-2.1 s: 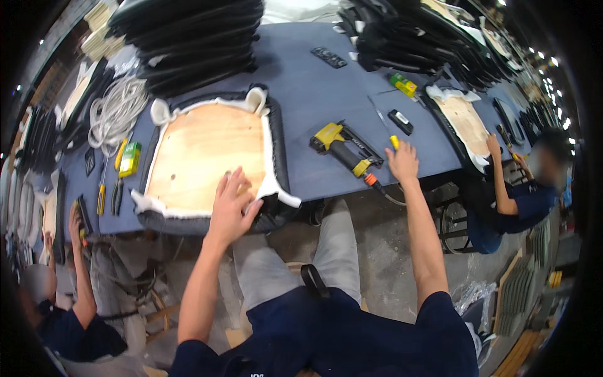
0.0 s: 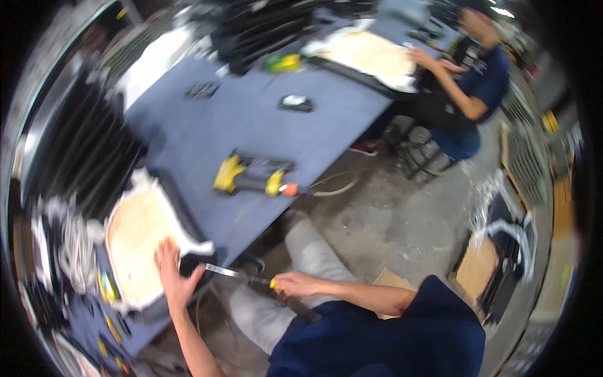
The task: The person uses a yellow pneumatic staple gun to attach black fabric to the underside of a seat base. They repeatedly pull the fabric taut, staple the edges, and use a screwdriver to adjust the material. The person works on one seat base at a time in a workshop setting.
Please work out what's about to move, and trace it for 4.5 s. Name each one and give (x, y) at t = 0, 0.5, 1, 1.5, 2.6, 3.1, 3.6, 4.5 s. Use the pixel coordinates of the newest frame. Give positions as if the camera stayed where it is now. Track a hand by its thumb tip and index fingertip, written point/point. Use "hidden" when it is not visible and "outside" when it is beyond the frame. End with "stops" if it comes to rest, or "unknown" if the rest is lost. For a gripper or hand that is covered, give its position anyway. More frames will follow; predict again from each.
wooden seat base with black fabric: (146, 243) (146, 243) (146, 243) (146, 243) (146, 243) (145, 245) (152, 257) (149, 254)
yellow pneumatic staple gun: (253, 177) (253, 177) (253, 177) (253, 177) (253, 177) (253, 177) (261, 177) (253, 277)
long yellow-handled screwdriver: (259, 280) (262, 274) (269, 275) (274, 286) (337, 203) (278, 133) (280, 133) (285, 133)
left hand: (204, 265)/(180, 242) (199, 254)/(172, 225) (206, 259)/(184, 232) (212, 282)/(212, 279) (252, 284)/(246, 280) (214, 251)/(200, 247) (214, 271)/(198, 259) (210, 273)/(200, 271)
right hand: (274, 284)/(277, 292) (268, 282)/(275, 283) (273, 285)/(281, 280) (287, 295)/(293, 288) (358, 200)/(353, 190) (271, 173)/(263, 143) (252, 189)/(249, 172) (249, 302)/(245, 288)

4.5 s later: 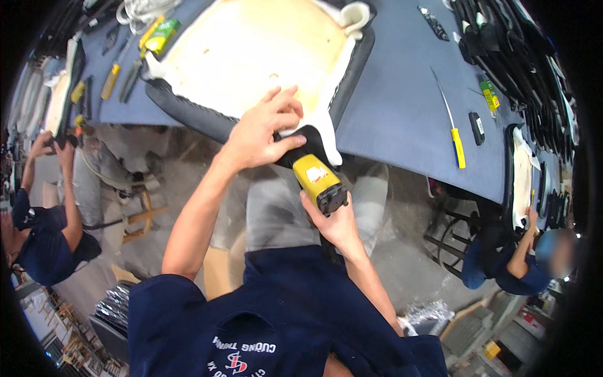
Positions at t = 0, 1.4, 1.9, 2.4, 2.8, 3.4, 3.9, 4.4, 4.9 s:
yellow pneumatic staple gun: (318, 183) (327, 207) (327, 187) (316, 178) (332, 203) (312, 189) (326, 192) (310, 186) (311, 193)
left hand: (299, 143)/(290, 131) (298, 142)/(311, 118) (302, 144)/(295, 139) (287, 136)/(297, 124) (299, 158)/(291, 139) (289, 152)/(291, 143) (297, 148)/(287, 135) (296, 148)/(286, 140) (276, 150)/(265, 143)
right hand: (300, 203)/(309, 187) (330, 224)/(336, 196) (323, 206)/(331, 181) (319, 196)/(329, 175) (335, 222)/(343, 196) (311, 209)/(317, 175) (330, 214)/(336, 193) (315, 202)/(319, 178) (318, 215)/(325, 190)

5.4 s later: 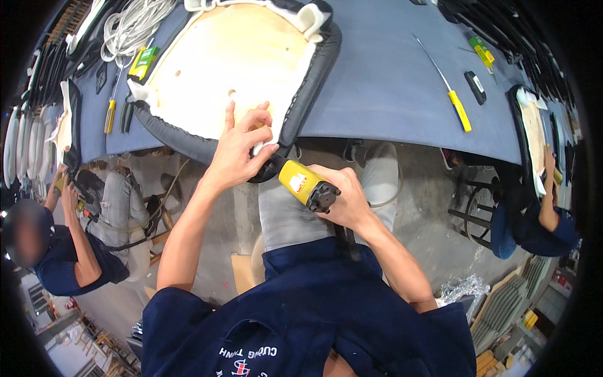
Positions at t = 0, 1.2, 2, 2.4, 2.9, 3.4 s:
wooden seat base with black fabric: (236, 74) (230, 76) (223, 74) (219, 75) (256, 66) (260, 64)
yellow pneumatic staple gun: (306, 185) (310, 182) (320, 141) (399, 69) (428, 84) (428, 84)
left hand: (273, 149)/(266, 147) (268, 151)/(258, 150) (267, 153)/(260, 145) (242, 169)/(222, 140) (229, 116)/(210, 91) (165, 97)/(164, 101)
right hand: (308, 201)/(307, 178) (307, 197)/(312, 181) (311, 168)/(317, 145) (403, 90)/(418, 72) (370, 169)/(363, 174) (392, 124)/(381, 135)

